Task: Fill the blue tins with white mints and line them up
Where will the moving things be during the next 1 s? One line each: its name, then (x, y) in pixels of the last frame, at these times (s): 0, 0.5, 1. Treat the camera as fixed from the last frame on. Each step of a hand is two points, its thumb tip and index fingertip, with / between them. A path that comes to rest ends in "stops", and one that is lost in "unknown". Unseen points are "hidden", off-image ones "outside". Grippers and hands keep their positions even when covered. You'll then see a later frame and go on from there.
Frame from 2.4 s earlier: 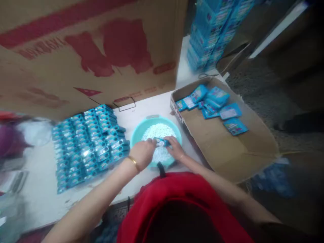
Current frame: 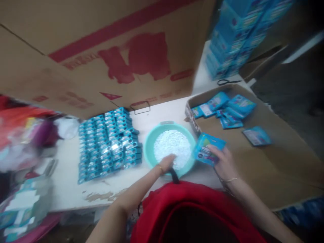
blue tin: (209, 150) (194, 168) (202, 172)
small metal scoop: (165, 148) (169, 155) (148, 155)
left hand: (171, 163)/(176, 159) (166, 158)/(171, 155) (151, 161)/(148, 159)
right hand: (207, 147)/(208, 143) (197, 163)/(192, 160) (204, 166)/(200, 165)

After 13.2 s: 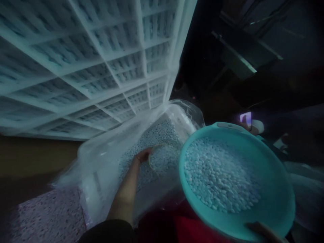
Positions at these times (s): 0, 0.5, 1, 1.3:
yellow bowl: (165, 159) (147, 161) (238, 162) (274, 185)
left hand: (154, 154)/(159, 151) (132, 166)/(140, 159) (230, 185)/(231, 140) (250, 206)/(297, 198)

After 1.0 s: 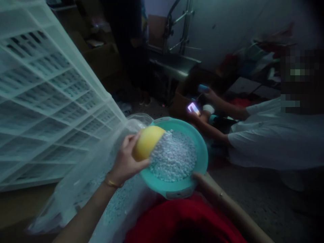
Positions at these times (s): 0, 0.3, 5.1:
yellow bowl: (149, 143) (168, 147) (141, 155)
left hand: (148, 158)/(141, 133) (164, 166)/(171, 148) (144, 159)/(142, 153)

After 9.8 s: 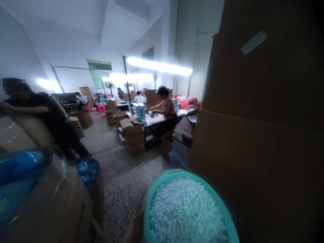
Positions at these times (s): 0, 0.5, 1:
teal plastic basin of white mints: hidden (135, 150) (120, 129)

